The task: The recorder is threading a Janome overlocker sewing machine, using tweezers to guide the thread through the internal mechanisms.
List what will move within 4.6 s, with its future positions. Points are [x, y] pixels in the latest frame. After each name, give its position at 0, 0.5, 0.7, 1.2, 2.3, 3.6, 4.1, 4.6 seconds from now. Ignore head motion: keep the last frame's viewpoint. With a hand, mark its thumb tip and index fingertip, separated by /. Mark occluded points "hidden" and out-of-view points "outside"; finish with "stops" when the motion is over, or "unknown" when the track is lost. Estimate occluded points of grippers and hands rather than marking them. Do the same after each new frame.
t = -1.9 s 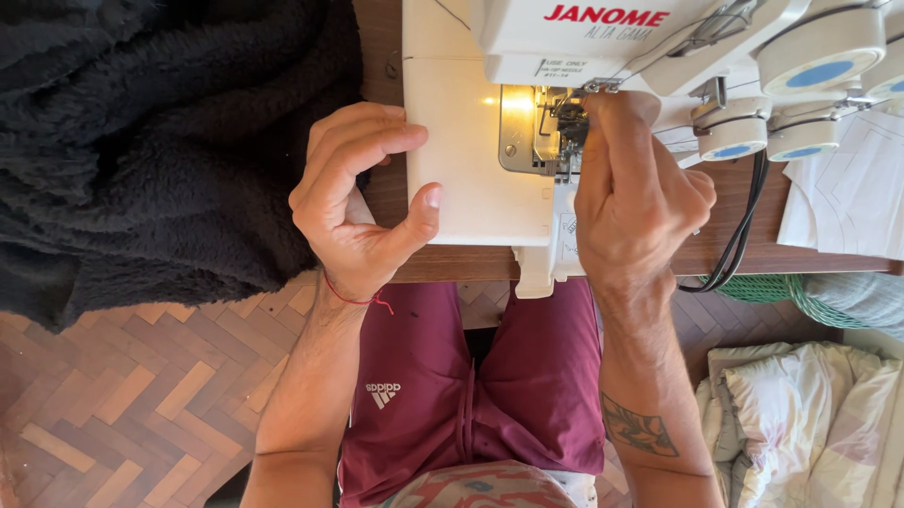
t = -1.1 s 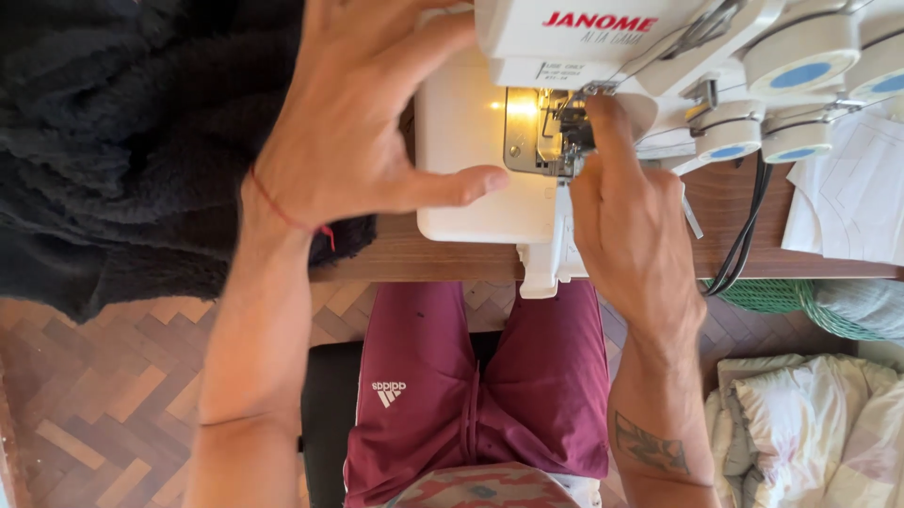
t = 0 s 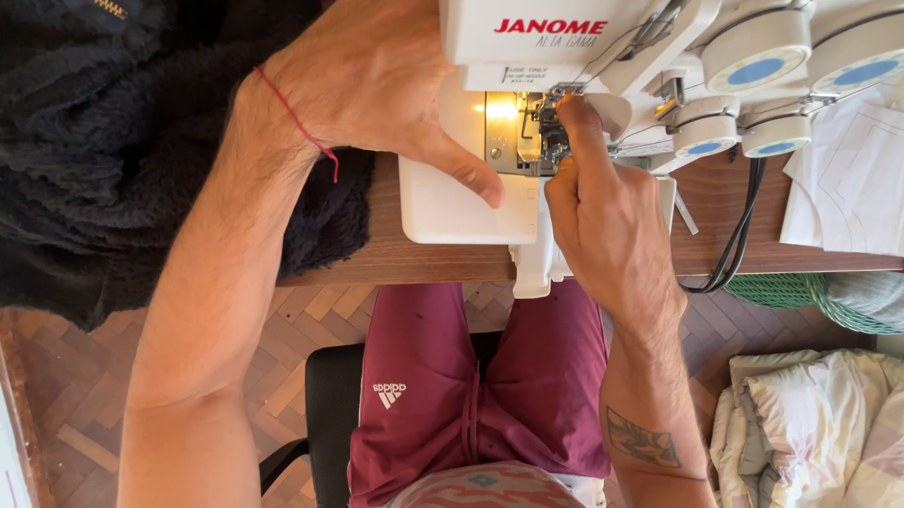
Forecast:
right hand: [570, 166]/[571, 106] [589, 178]/[583, 109] [569, 170]/[571, 102] [606, 184]/[611, 110] [559, 155]/[570, 151] [567, 175]/[582, 166] [588, 176]/[601, 168] [598, 187]/[615, 177]

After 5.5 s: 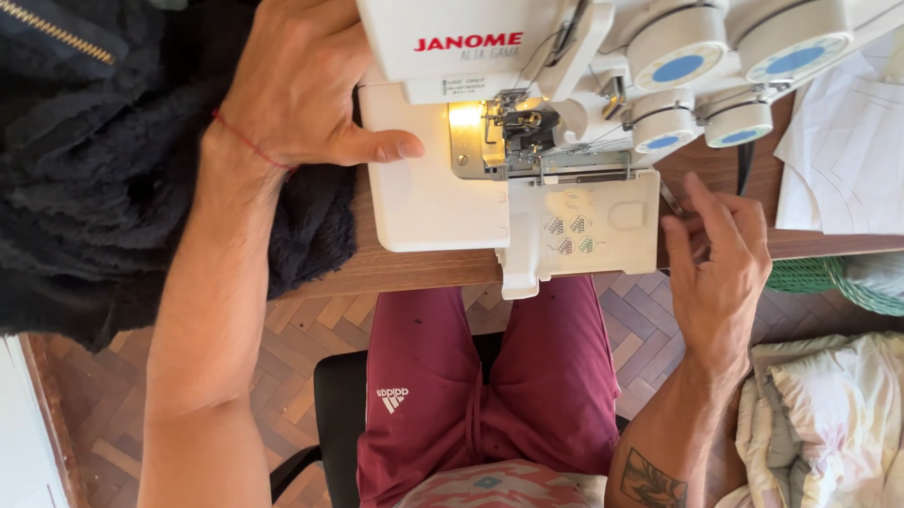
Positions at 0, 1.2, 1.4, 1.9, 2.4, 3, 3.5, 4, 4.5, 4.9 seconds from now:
metal tweezers: [670, 199] [546, 151] [534, 147] [528, 144] [527, 143] [522, 139] [526, 146] [528, 157] [560, 161] [569, 154]
left hand: [417, 150]/[401, 45] [402, 145]/[396, 57] [409, 149]/[396, 57] [415, 146]/[392, 52] [417, 140]/[406, 46] [415, 134]/[404, 34] [420, 138]/[400, 36] [420, 139]/[396, 43] [415, 132]/[409, 34] [422, 146]/[422, 61]
right hand: [670, 216]/[683, 182] [568, 161]/[575, 149] [573, 156]/[578, 146] [573, 154]/[580, 146] [580, 157]/[575, 141] [581, 152]/[572, 134] [577, 145]/[570, 134] [568, 151]/[566, 158] [584, 178]/[595, 170] [575, 173]/[591, 158]

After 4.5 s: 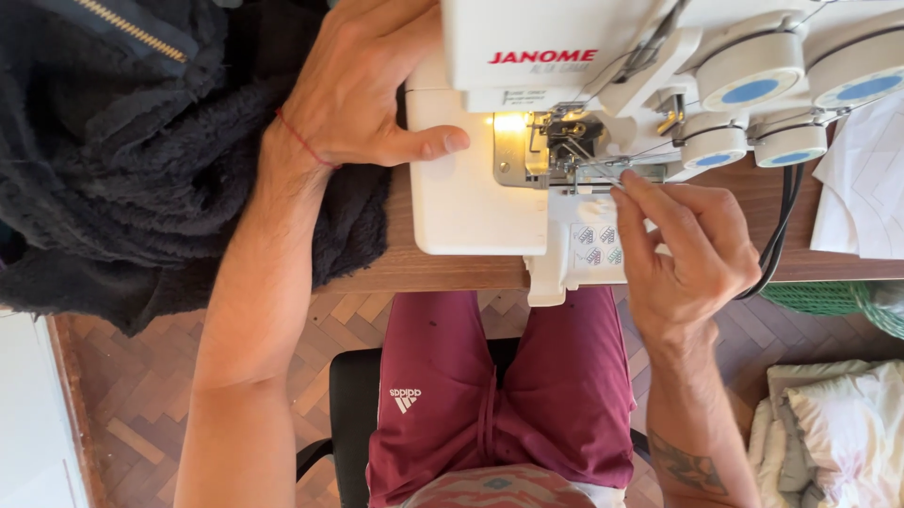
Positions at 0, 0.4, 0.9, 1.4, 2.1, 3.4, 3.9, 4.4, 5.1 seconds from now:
metal tweezers: [605, 171] [622, 162] [611, 158] [608, 165] [663, 213] [624, 186] [633, 175] [627, 165] [620, 160]
left hand: [460, 137]/[457, 39] [461, 150]/[464, 65] [470, 149]/[493, 92] [465, 156]/[457, 71] [463, 147]/[454, 72] unknown
right hand: [619, 188]/[633, 181] [611, 182]/[631, 169] [592, 180]/[615, 166] [612, 188]/[626, 176] [662, 221]/[664, 202] [619, 187]/[635, 178] [626, 177]/[633, 170] [607, 170]/[628, 160] [603, 171]/[620, 157]

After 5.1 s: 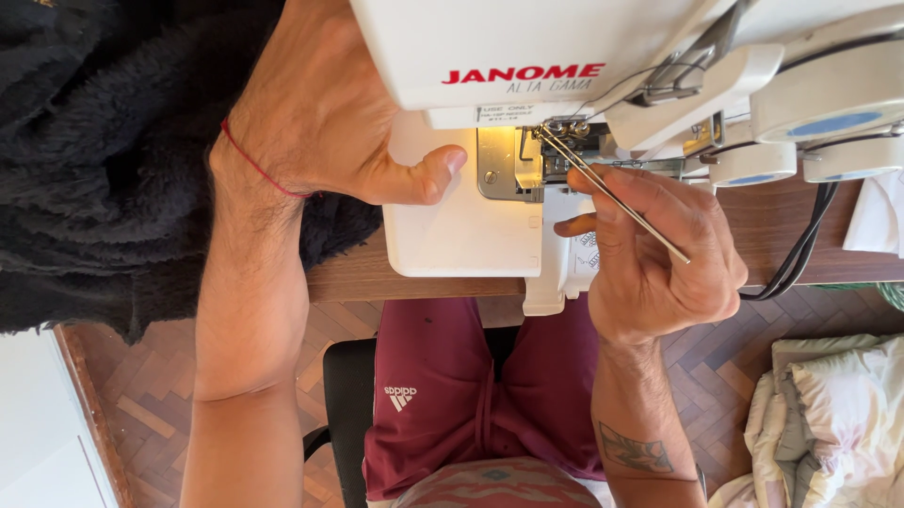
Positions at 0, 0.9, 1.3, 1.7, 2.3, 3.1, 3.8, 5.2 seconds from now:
metal tweezers: [613, 196] [598, 206] [625, 232] [620, 237] [649, 252] [754, 184] [779, 192] [779, 192]
left hand: [453, 144]/[475, 60] [448, 160]/[454, 72] [445, 159]/[446, 73] [448, 154]/[445, 75] [548, 200]/[584, 140] [523, 179]/[565, 160] [542, 180]/[580, 150] [527, 206]/[571, 183]
right hand: [598, 183]/[619, 168] [586, 181]/[611, 178] [633, 218]/[653, 224] [612, 219]/[638, 249] [669, 240]/[683, 244] [765, 198]/[783, 200] [558, 158]/[566, 155] [576, 212]/[580, 210]

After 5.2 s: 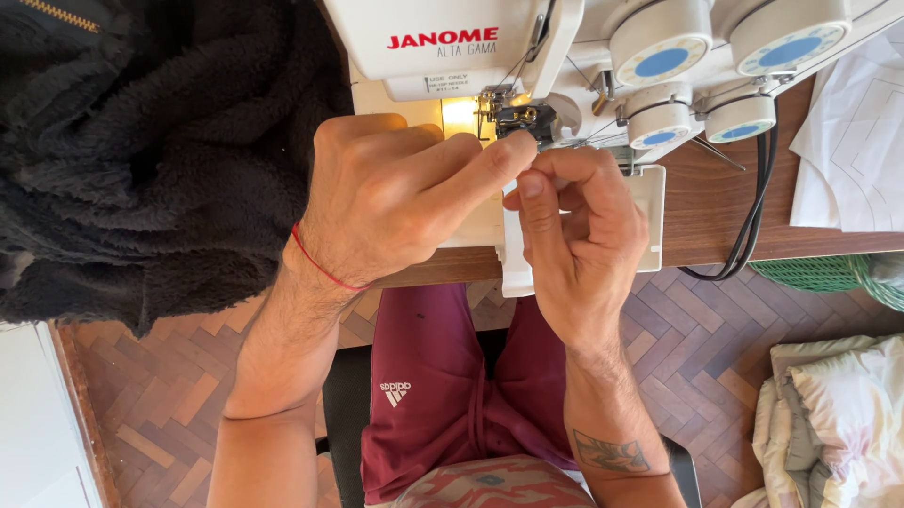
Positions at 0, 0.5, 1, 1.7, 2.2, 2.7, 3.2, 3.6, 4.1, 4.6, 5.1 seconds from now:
left hand: [487, 164]/[518, 135] [506, 171]/[527, 144] [491, 165]/[517, 139] [506, 188]/[480, 171] [499, 194]/[499, 176] [503, 211]/[532, 190] [471, 196]/[429, 87] [455, 208]/[437, 59] [454, 208]/[450, 53] [452, 210]/[441, 54] [466, 205]/[429, 45]
right hand: [534, 173]/[537, 171] [536, 177]/[533, 171] [533, 176]/[540, 176] [517, 164]/[538, 179] [527, 203]/[560, 215] [539, 191]/[542, 145] [526, 117]/[538, 97] [516, 113]/[522, 113] [549, 141]/[568, 137] [519, 140]/[526, 116] [532, 107]/[536, 105]

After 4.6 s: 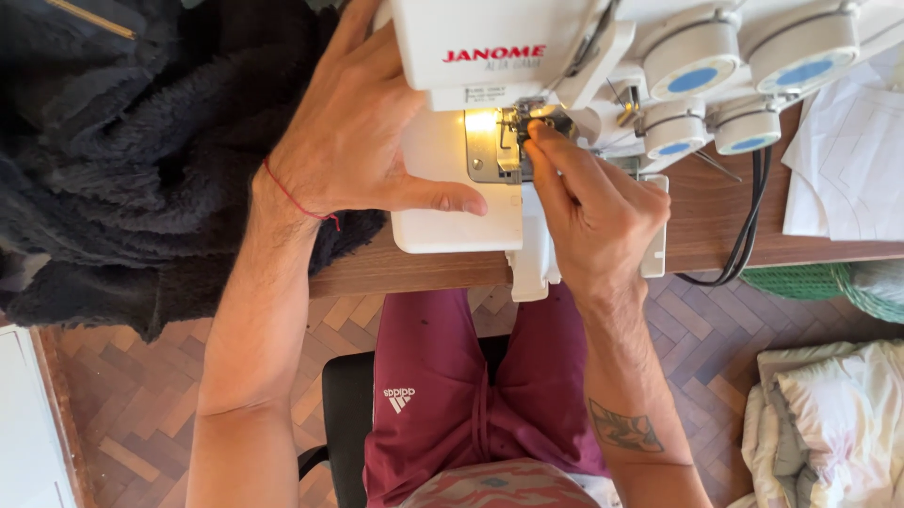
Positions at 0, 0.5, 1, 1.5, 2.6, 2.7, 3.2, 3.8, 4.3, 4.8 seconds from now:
metal tweezers: [716, 165] [716, 165] [716, 165] [716, 165] [716, 165] [716, 165] [715, 177] [703, 223] [641, 180] [646, 186]
left hand: [479, 215]/[471, 69] [494, 210]/[461, 60] [481, 203]/[480, 54] [492, 227]/[506, 86] [458, 258]/[468, 97] [465, 246]/[465, 84] [441, 191]/[450, 69] [448, 190]/[456, 56] [448, 192]/[451, 65] [431, 181]/[431, 63]
right hand: [539, 150]/[548, 128] [552, 119]/[557, 117] [558, 183]/[561, 120] [552, 179]/[540, 116] [644, 230]/[648, 197] [651, 234]/[656, 206] [706, 184]/[717, 175] [685, 213]/[696, 218] [646, 161]/[656, 173] [644, 168]/[662, 175]

